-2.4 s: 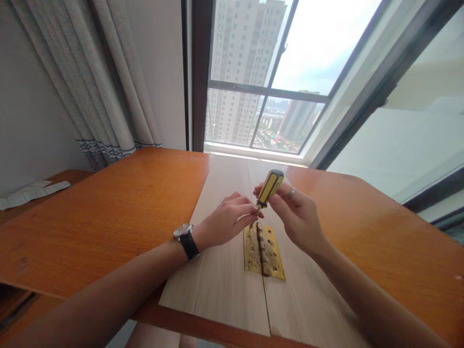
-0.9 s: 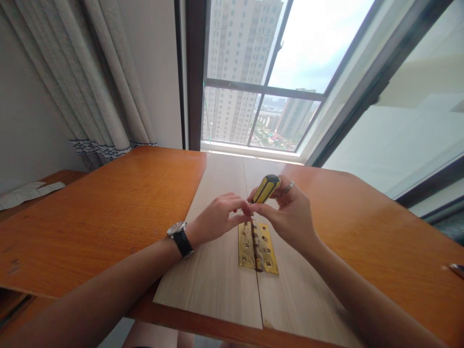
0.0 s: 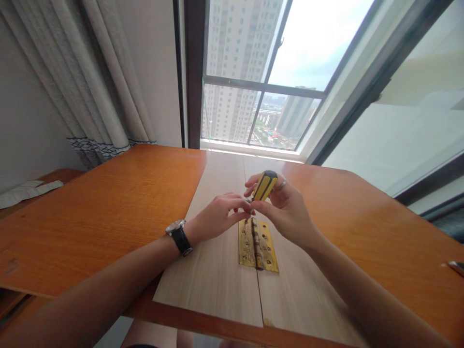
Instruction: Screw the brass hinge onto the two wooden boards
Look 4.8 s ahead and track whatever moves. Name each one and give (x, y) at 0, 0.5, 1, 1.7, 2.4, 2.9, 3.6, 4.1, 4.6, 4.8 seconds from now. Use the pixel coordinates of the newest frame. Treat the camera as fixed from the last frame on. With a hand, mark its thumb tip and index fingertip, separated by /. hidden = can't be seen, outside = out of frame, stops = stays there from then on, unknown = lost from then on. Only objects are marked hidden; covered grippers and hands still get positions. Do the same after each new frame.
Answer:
yellow and black screwdriver: (262, 190) (262, 191) (294, 169) (289, 168) (288, 171) (281, 175) (280, 175) (286, 172) (280, 177) (281, 178)
small metal screw: hidden hidden hidden (248, 206) (245, 207) (243, 219) (245, 230) (245, 226) stops
left hand: (252, 215)/(252, 218) (251, 217)/(251, 217) (242, 204)/(247, 205) (246, 205)/(246, 210) (240, 207)/(241, 210) (243, 222)/(242, 223) (244, 230)/(244, 231) stops
right hand: (249, 202)/(255, 196) (243, 202)/(260, 196) (294, 168)/(282, 166) (286, 168)/(278, 167) (287, 168)/(276, 167) (280, 174)/(268, 170) (279, 174)/(268, 171) (285, 172)/(274, 168) (280, 176)/(271, 177) (280, 180)/(270, 179)

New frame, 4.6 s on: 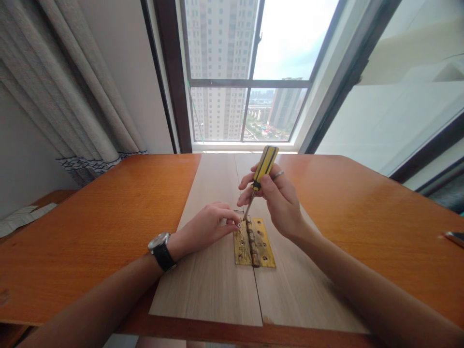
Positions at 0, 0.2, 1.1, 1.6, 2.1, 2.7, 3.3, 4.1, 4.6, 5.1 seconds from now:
yellow and black screwdriver: (262, 173) (263, 174) (258, 179) (256, 182) (258, 180) (258, 181) (258, 181) (256, 179) (257, 187) (253, 184)
left hand: (238, 228)/(240, 230) (238, 228)/(238, 232) (239, 229)/(237, 233) (238, 228)/(239, 228) (248, 270)/(243, 219) (247, 271)/(245, 219) (245, 274)/(244, 220) (248, 271)/(245, 220) (247, 223)/(247, 217) (247, 217)/(244, 224)
right hand: (261, 172)/(254, 174) (261, 176)/(254, 176) (255, 184)/(250, 182) (239, 191)/(251, 187) (240, 192)/(253, 187) (242, 191)/(253, 187) (242, 192)/(254, 187) (244, 190)/(248, 184) (231, 203)/(244, 196) (240, 197)/(239, 192)

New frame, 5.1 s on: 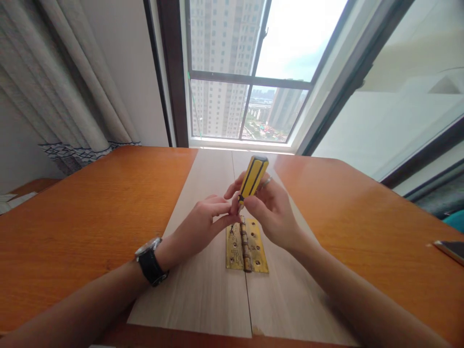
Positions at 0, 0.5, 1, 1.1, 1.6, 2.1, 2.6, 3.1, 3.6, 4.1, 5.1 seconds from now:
yellow and black screwdriver: (250, 184) (254, 180) (256, 179) (256, 179) (257, 179) (257, 179) (255, 179) (258, 183) stops
left hand: (241, 218)/(237, 226) (248, 253)/(244, 215) (247, 288)/(246, 216) (248, 285)/(245, 217) (246, 281)/(246, 216) (247, 282)/(246, 217) (248, 282)/(246, 216) (245, 246)/(245, 224) (244, 282)/(246, 218) (245, 282)/(244, 218) (244, 278)/(243, 219)
right hand: (235, 198)/(235, 192) (236, 191)/(245, 191) (238, 191)/(248, 189) (238, 191)/(248, 189) (238, 191)/(248, 189) (237, 191)/(250, 189) (235, 193)/(248, 190) (227, 198)/(248, 192) (229, 199)/(247, 191) stops

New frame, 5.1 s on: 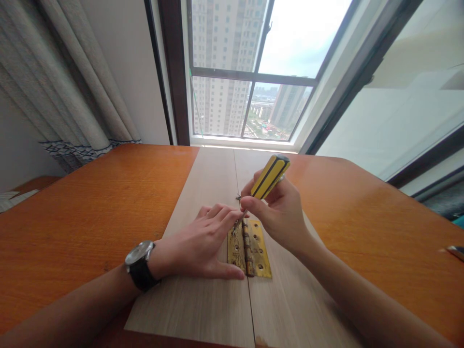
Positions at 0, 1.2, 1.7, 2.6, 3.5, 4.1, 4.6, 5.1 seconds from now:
left hand: (246, 283)/(245, 220) (247, 284)/(245, 222) (247, 283)/(245, 222) (246, 284)/(245, 222) (247, 283)/(245, 222) (244, 283)/(244, 222) (247, 283)/(246, 221) (240, 220)/(243, 222)

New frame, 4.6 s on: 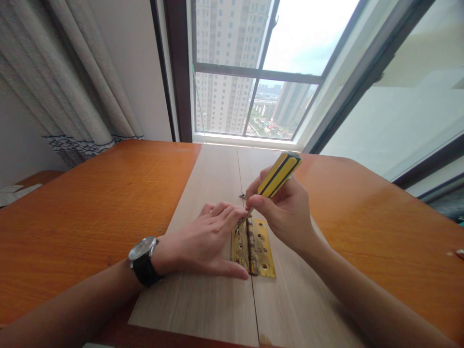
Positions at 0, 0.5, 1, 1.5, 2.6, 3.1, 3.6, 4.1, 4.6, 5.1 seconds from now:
yellow and black screwdriver: (273, 182) (268, 182) (265, 183) (262, 186) (256, 180) (251, 179) (253, 179) (252, 180) (260, 181) (260, 179)
left hand: (251, 282)/(250, 220) (245, 218)/(247, 220) (247, 217)/(243, 227) (249, 219)/(248, 228) (244, 220)/(246, 221) (245, 218)/(246, 223) (244, 219)/(247, 223) (243, 221)/(248, 224) (246, 218)/(250, 226) (246, 218)/(246, 227)
right hand: (244, 198)/(257, 188) (244, 200)/(257, 194) (269, 185)/(242, 176) (258, 196)/(242, 189) (251, 190)/(244, 192) (257, 183)/(239, 179) (253, 184)/(242, 189) (246, 194)/(244, 190) (254, 188)/(238, 181) (264, 184)/(244, 179)

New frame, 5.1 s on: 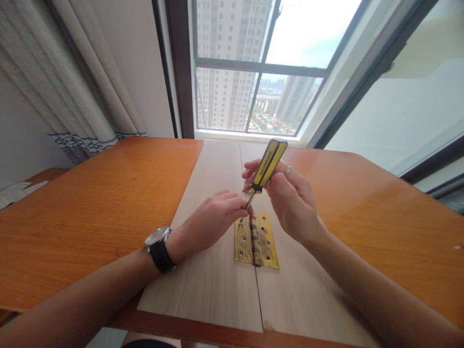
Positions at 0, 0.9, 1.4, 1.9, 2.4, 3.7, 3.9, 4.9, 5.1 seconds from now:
left hand: (249, 211)/(249, 220) (249, 213)/(249, 221) (249, 211)/(247, 223) (256, 273)/(260, 209) (257, 268)/(259, 203) (248, 216)/(256, 218) (247, 215)/(253, 221) (246, 213)/(243, 223) (245, 214)/(245, 220)
right hand: (268, 176)/(248, 172) (255, 180)/(245, 180) (264, 179)/(249, 164) (256, 180)/(253, 179) (258, 176)/(251, 176) (251, 180)/(251, 149) (263, 176)/(244, 160) (267, 175)/(244, 177) (260, 185)/(248, 182)

